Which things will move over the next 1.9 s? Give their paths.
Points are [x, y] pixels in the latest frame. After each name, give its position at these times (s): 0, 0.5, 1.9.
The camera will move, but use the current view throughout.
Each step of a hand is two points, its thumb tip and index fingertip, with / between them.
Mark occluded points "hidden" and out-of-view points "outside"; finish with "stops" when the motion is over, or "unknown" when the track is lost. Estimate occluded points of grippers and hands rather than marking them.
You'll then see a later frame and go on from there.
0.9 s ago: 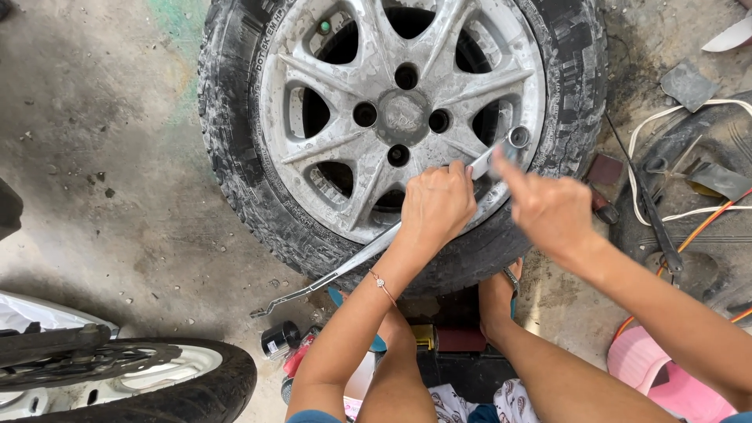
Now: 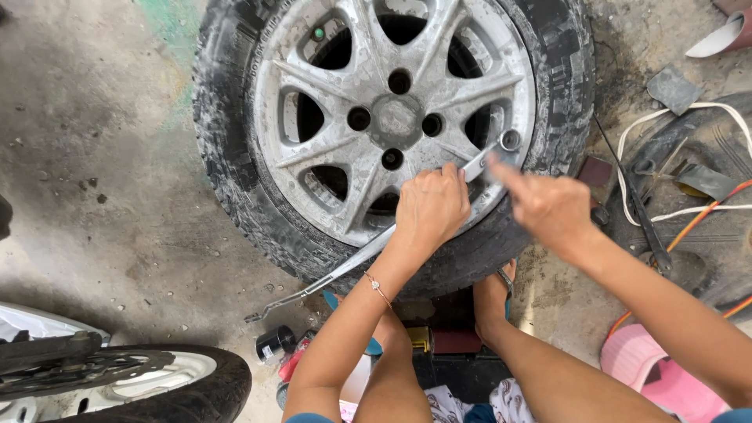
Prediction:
small gray sandpaper piece: [496, 165] [481, 181] [505, 153]
right hand: [518, 184]/[490, 160] [501, 202]/[472, 174] [514, 189]/[497, 154]

